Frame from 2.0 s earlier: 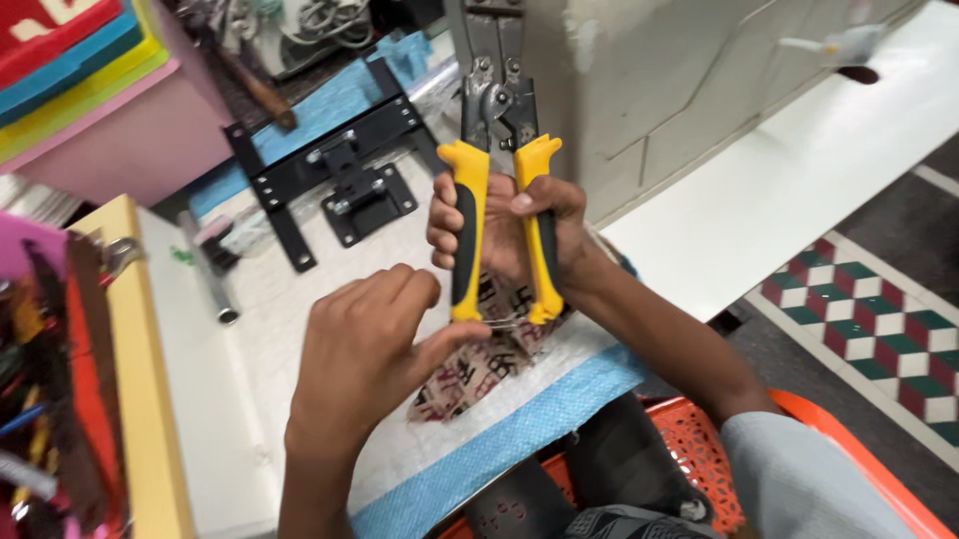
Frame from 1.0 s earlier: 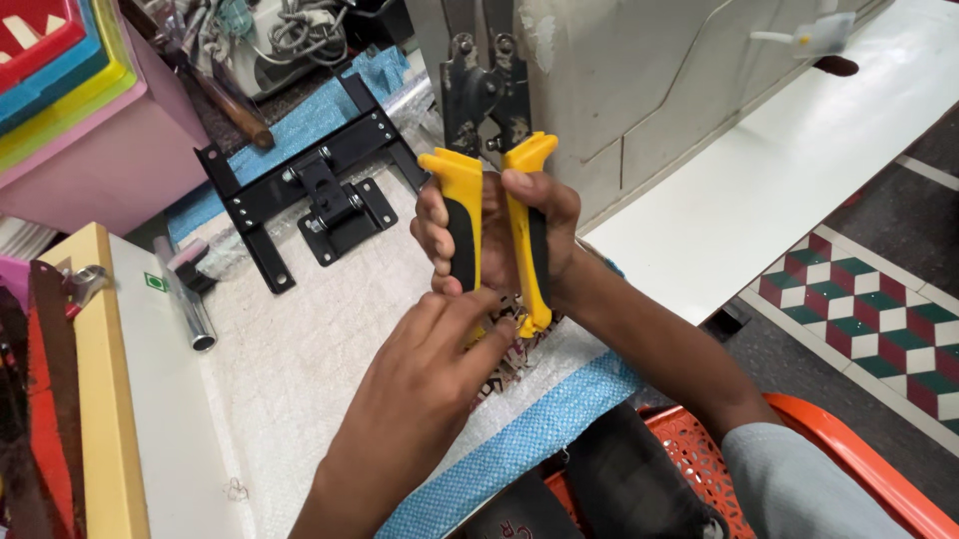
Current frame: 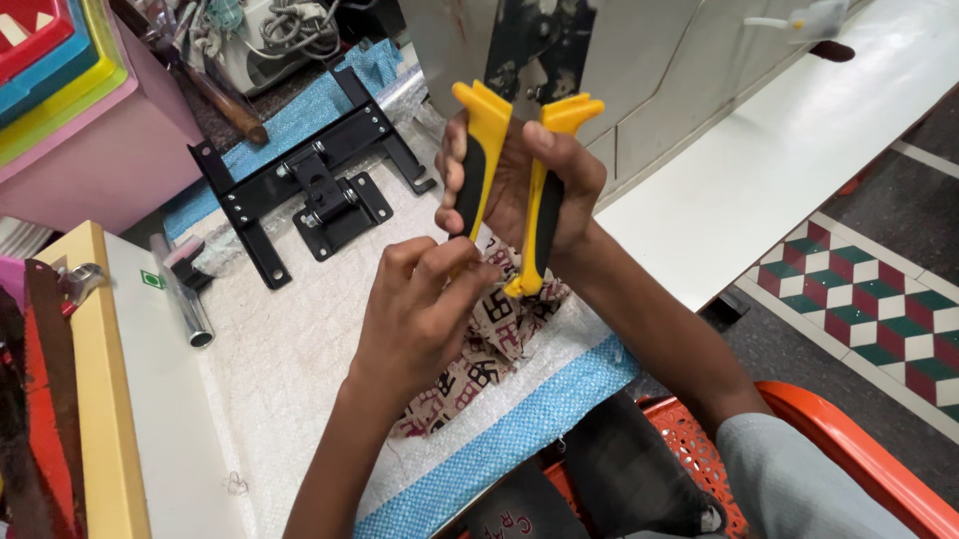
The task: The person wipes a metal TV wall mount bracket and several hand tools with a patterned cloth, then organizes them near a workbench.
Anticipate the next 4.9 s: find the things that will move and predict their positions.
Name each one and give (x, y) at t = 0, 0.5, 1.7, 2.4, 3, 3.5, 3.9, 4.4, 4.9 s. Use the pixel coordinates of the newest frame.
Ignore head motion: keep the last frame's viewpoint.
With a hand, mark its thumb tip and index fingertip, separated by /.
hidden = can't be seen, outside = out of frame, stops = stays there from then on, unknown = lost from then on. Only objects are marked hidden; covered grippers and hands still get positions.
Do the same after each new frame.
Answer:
yellow-handled metal snips: (520, 123) (522, 113) (493, 140) (462, 168) (370, 186) outside outside outside outside
black metal TV wall mount bracket: (312, 169) (312, 169) (312, 169) (312, 169) (312, 169) (312, 169) (312, 169) (293, 189) (318, 180)
left hand: (473, 293)/(493, 276) (493, 310)/(499, 300) (522, 340)/(493, 270) (457, 341)/(422, 310) (241, 264)/(241, 269) (230, 538)/(184, 474) (237, 499)/(186, 430) outside outside
right hand: (543, 132)/(460, 154) (556, 106)/(456, 141) (529, 129)/(455, 192) (453, 193)/(414, 208) (376, 160)/(380, 185) outside outside (353, 291)/(325, 253) (355, 267)/(324, 216)

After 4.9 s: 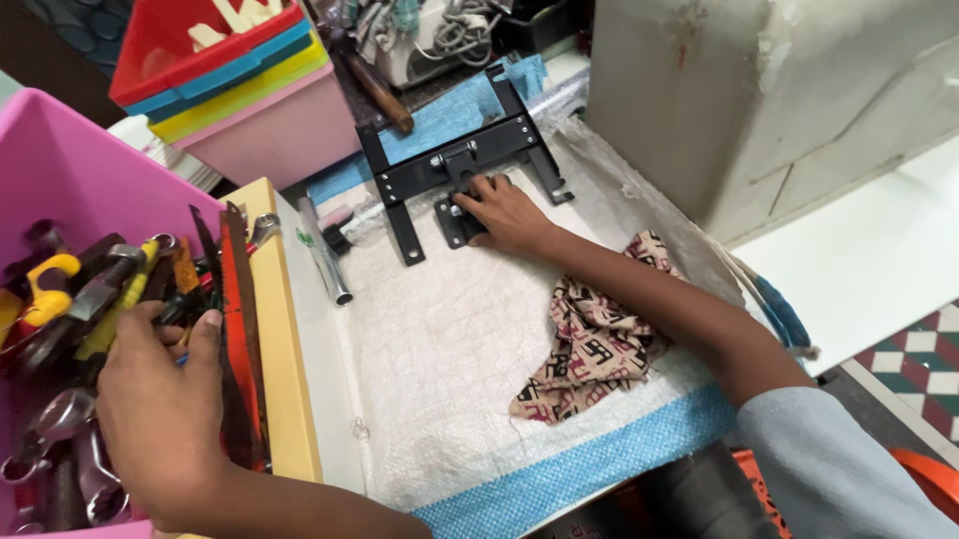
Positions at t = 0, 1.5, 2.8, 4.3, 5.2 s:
black metal TV wall mount bracket: (460, 162) (498, 306) (498, 296) (481, 273) (498, 271)
beige patterned cloth: (596, 341) (651, 340) (627, 362) (614, 350) (626, 357)
left hand: (207, 320)/(151, 316) (504, 279)/(497, 268) (496, 284)/(491, 279) (467, 236)/(460, 245) (494, 237)/(472, 259)
right hand: (473, 247)/(456, 195) (537, 177)/(530, 175) (546, 230)/(509, 195) (503, 240)/(506, 237) (590, 223)/(592, 220)

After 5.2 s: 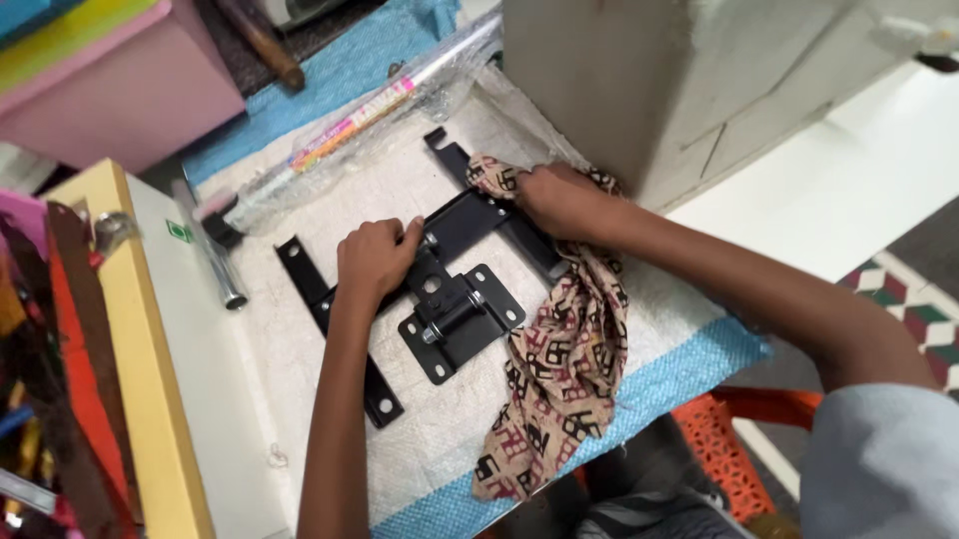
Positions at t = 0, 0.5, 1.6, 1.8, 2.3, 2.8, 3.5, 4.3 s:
black metal TV wall mount bracket: (424, 258) (375, 216) (384, 227) (386, 224) (395, 230) (391, 221) (378, 216) (328, 193)
beige patterned cloth: (566, 341) (573, 345) (585, 338) (569, 320) (574, 278) (560, 313) (562, 323) (561, 356)
left hand: (416, 219)/(394, 243) (354, 183)/(331, 204) (358, 203)/(341, 224) (354, 205)/(340, 226) (363, 211)/(344, 235) (358, 207)/(335, 224) (329, 198)/(317, 216) (285, 187)/(261, 196)
right hand: (524, 196)/(526, 192) (518, 176)/(521, 170) (504, 126)/(496, 116) (487, 65)/(456, 60) (460, 7)/(406, 91) (476, 158)/(452, 160) (509, 223)/(504, 229) (490, 260)/(468, 223)

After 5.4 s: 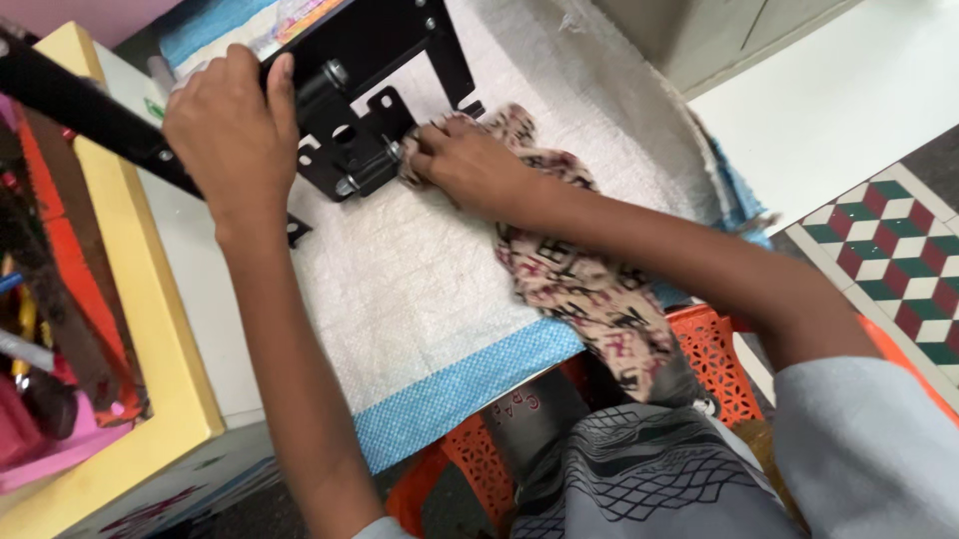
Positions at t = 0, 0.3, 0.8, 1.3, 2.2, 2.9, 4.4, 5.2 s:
black metal TV wall mount bracket: (318, 87) (307, 87) (328, 73) (308, 95) (325, 90) (280, 158) (328, 96) (323, 117)
beige patterned cloth: (577, 277) (487, 290) (444, 227) (516, 285) (525, 204) (461, 228) (414, 280) (456, 130)
left hand: (280, 67)/(253, 93) (277, 84)/(256, 79) (283, 70)/(261, 65) (275, 100)/(234, 100) (303, 89)/(253, 93) outside outside/(70, 96) outside/(98, 102)
right hand: (440, 185)/(422, 168) (330, 230)/(308, 215) (341, 230)/(317, 207) (433, 194)/(400, 173) (479, 177)/(425, 164) (304, 148)/(272, 88) (344, 194)/(303, 175) (443, 18)/outside

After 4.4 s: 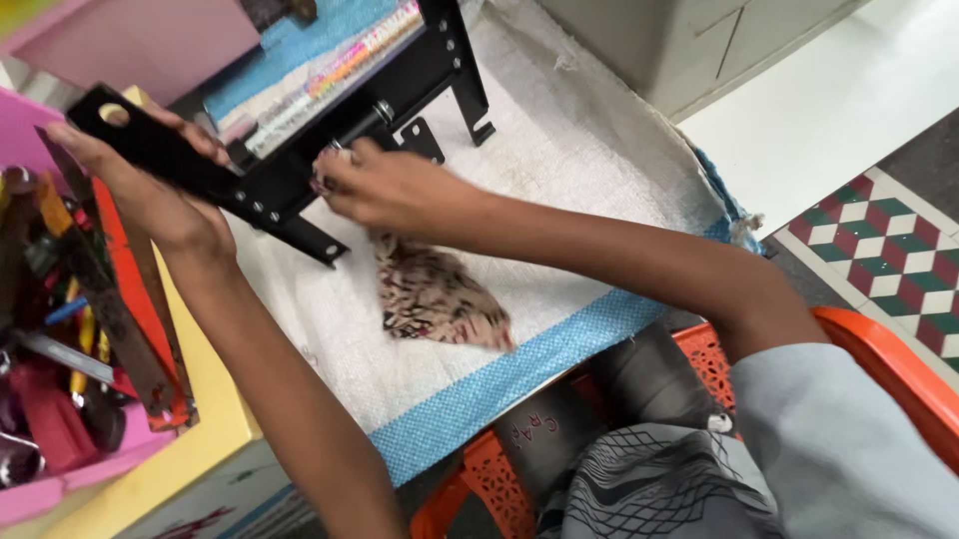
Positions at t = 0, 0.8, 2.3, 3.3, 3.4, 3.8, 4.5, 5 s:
black metal TV wall mount bracket: (352, 127) (349, 143) (370, 136) (337, 143) (342, 143) (338, 137) (344, 125) (348, 128)
beige patterned cloth: (427, 287) (461, 154) (316, 210) (344, 230) (345, 230) (349, 239) (359, 228) (364, 230)
left hand: (50, 152)/(143, 131) (66, 148)/(166, 135) (89, 147)/(174, 68) (49, 130)/(163, 113) (56, 132)/(165, 117) (47, 142)/(163, 129) (33, 159)/(152, 150) (55, 155)/(162, 141)
right hand: (364, 211)/(330, 194) (449, 61)/(433, 28) (250, 264)/(238, 207) (343, 284)/(313, 262) (346, 284)/(317, 254) (363, 282)/(329, 253) (323, 282)/(318, 260) (352, 291)/(349, 279)

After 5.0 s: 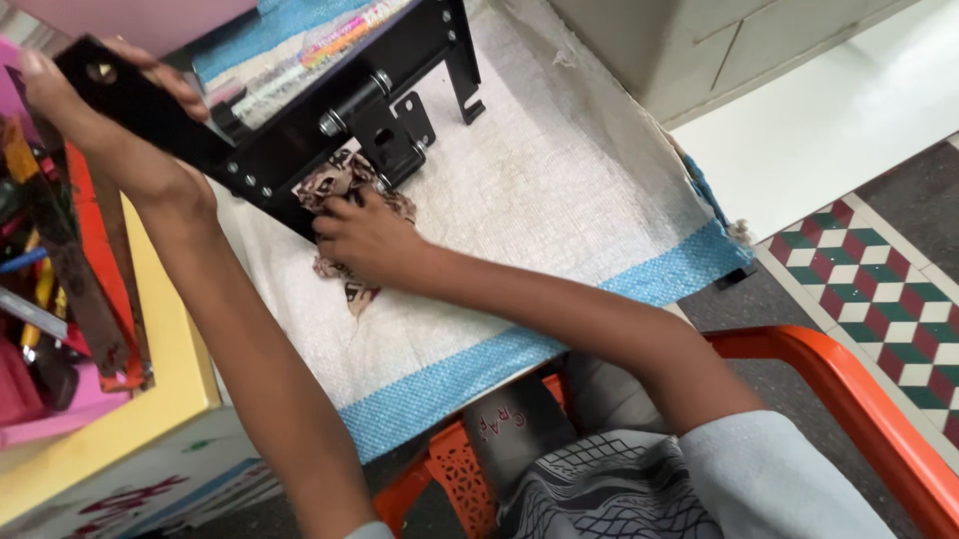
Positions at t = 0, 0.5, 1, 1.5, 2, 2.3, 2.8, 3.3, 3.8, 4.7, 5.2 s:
black metal TV wall mount bracket: (345, 102) (343, 103) (332, 111) (329, 97) (324, 86) (325, 89) (319, 89) (303, 88) (304, 86) (304, 84) (310, 78)
beige patterned cloth: (352, 210) (488, 225) (469, 174) (452, 168) (458, 164) (450, 165) (451, 175) (469, 195) (439, 165) (435, 162) (451, 165)
left hand: (33, 93)/(150, 93) (30, 83)/(152, 82) (33, 112)/(132, 104) (29, 94)/(135, 99) (32, 100)/(131, 98) (43, 112)/(142, 105) (42, 106)/(141, 109) (22, 97)/(119, 94) (50, 80)/(161, 82) (54, 68)/(165, 77) (55, 59)/(165, 70)
right hand: (334, 270)/(332, 258) (449, 164)/(455, 150) (417, 198)/(400, 134) (365, 200)/(401, 97) (332, 174)/(392, 89) (310, 182)/(387, 92) (325, 144)/(374, 94) (418, 55)/(425, 46) (346, 195)/(323, 153) (355, 180)/(329, 166) (365, 204)/(344, 168)

